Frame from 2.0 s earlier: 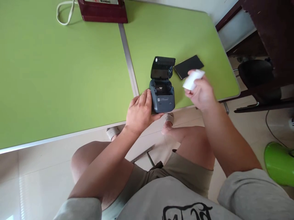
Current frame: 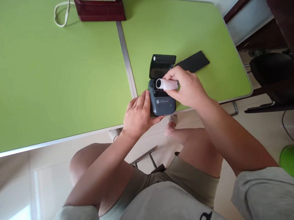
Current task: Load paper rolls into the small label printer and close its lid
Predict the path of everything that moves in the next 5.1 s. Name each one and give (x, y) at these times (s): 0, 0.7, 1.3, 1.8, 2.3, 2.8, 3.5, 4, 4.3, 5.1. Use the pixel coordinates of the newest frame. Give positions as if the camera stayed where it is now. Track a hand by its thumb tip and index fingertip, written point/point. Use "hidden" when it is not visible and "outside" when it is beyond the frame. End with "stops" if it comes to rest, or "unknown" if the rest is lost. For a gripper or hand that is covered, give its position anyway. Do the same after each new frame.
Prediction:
white paper roll with wide black core: (167, 84) (163, 93) hidden hidden hidden hidden hidden (162, 90) (161, 91) (200, 76)
left hand: (165, 115)/(148, 92) (161, 115)/(160, 98) (159, 116)/(158, 93) (165, 114)/(147, 90) (164, 115)/(148, 90) (165, 114)/(148, 89) (164, 113)/(148, 90) (165, 114)/(148, 91) (165, 115)/(149, 90) (165, 114)/(149, 89)
right hand: (164, 89)/(162, 81) (169, 72)/(171, 54) (167, 85)/(179, 97) (170, 79)/(176, 98) (173, 81)/(175, 100) (166, 95)/(174, 96) (168, 91)/(181, 89) (165, 89)/(161, 86) (159, 93)/(160, 88) (189, 79)/(196, 77)

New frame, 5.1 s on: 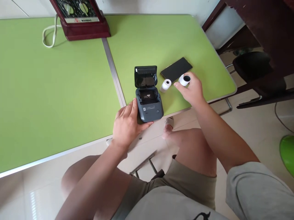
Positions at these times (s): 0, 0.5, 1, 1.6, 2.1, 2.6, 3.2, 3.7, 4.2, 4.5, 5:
white paper roll with narrow core: (166, 85) (166, 85) (170, 91) (151, 93) (145, 98) (148, 102) hidden hidden hidden hidden hidden
left hand: (155, 120)/(137, 97) (155, 121)/(136, 97) (156, 120)/(136, 98) (156, 120)/(138, 97) (157, 121)/(138, 98) (155, 122)/(150, 104) (155, 121)/(150, 105) (154, 121)/(146, 99) (156, 119)/(138, 97) (156, 121)/(140, 97) (156, 120)/(136, 97)
right hand: (176, 84)/(182, 81) (166, 88)/(166, 76) (167, 95)/(163, 87) (152, 96)/(148, 89) (153, 95)/(154, 96) (155, 110)/(158, 112) (164, 89)/(162, 82) (152, 97)/(148, 86) unknown

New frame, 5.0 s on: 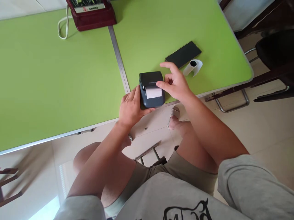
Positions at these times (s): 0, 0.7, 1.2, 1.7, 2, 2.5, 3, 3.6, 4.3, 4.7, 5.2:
white paper roll with narrow core: hidden (152, 86) (177, 62) (171, 72) stops
white paper roll with wide black core: (192, 67) (192, 67) (192, 67) (192, 67) (192, 67) (186, 61) (153, 79) (151, 87) hidden hidden hidden
left hand: (157, 107)/(139, 85) (156, 108)/(140, 86) (157, 109)/(139, 85) (156, 107)/(139, 85) (156, 107)/(139, 85) (155, 108)/(139, 84) (155, 108)/(141, 85) (156, 109)/(148, 88) (155, 108)/(150, 92) (154, 109)/(147, 86) (153, 109)/(140, 85)
right hand: (154, 83)/(157, 66) (157, 87)/(147, 81) (176, 65)/(175, 59) (167, 78)/(167, 70) (185, 69)/(190, 53) (179, 69)/(183, 56) (156, 81)/(150, 80) (154, 91)/(153, 95) (159, 76)/(168, 87) (154, 82)/(167, 89) (159, 77)/(167, 90)

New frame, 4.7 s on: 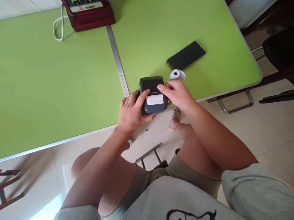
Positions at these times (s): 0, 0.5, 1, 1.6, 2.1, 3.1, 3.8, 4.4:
white paper roll with wide black core: hidden hidden hidden hidden hidden (154, 90) (199, 70) (198, 72)
left hand: (155, 115)/(147, 91) (155, 115)/(141, 90) (155, 115)/(145, 90) (157, 115)/(142, 89) (157, 115)/(142, 90) (156, 114)/(141, 91) stops
right hand: (155, 87)/(169, 95) (161, 82)/(169, 96) (156, 90)/(168, 97) (157, 88)/(170, 97) (156, 96)/(169, 97) (156, 91)/(150, 84) (187, 75)/(194, 72) (171, 83)/(173, 65)

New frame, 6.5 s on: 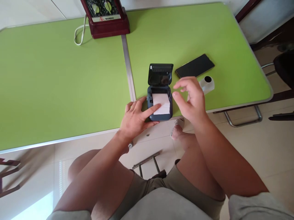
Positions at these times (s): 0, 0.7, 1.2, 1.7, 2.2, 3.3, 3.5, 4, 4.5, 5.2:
white paper roll with narrow core: (160, 100) hidden hidden hidden hidden (164, 92) (200, 71) (186, 86) (183, 87) (183, 87)
left hand: (158, 121)/(158, 104) (158, 121)/(154, 98) (160, 121)/(148, 94) (159, 122)/(150, 95) (160, 121)/(148, 96) (161, 122)/(149, 96) (160, 121)/(148, 96) (125, 101)/(137, 83) (131, 103)/(118, 105) (133, 102)/(119, 105)
right hand: (169, 94)/(168, 91) (165, 96)/(166, 86) (166, 98)/(164, 84) (169, 96)/(167, 84) (164, 96)/(169, 77) (165, 96)/(161, 84) (195, 68)/(184, 68) (172, 89)/(179, 88) (175, 93)/(177, 84) (195, 82)/(205, 73)

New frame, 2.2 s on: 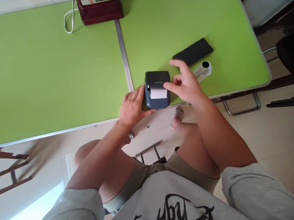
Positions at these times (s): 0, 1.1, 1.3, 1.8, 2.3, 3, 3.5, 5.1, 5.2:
white paper roll with narrow core: hidden (161, 80) (196, 56) (182, 73) (180, 75) stops
white paper roll with wide black core: (204, 68) (204, 68) (204, 68) (204, 68) (204, 68) (204, 68) (177, 70) (157, 86) (157, 85)
left hand: (158, 110)/(145, 85) (158, 111)/(146, 86) (158, 110)/(145, 86) (122, 88)/(133, 72) (128, 91)/(115, 94) (129, 90)/(116, 94) (131, 92)/(119, 97) unknown
right hand: (161, 84)/(166, 64) (161, 83)/(157, 71) (191, 52)/(180, 54) (169, 76)/(176, 76) (172, 82)/(174, 72) (192, 69)/(202, 59) (177, 71)/(180, 55) (164, 95)/(161, 101) (164, 94)/(161, 101)

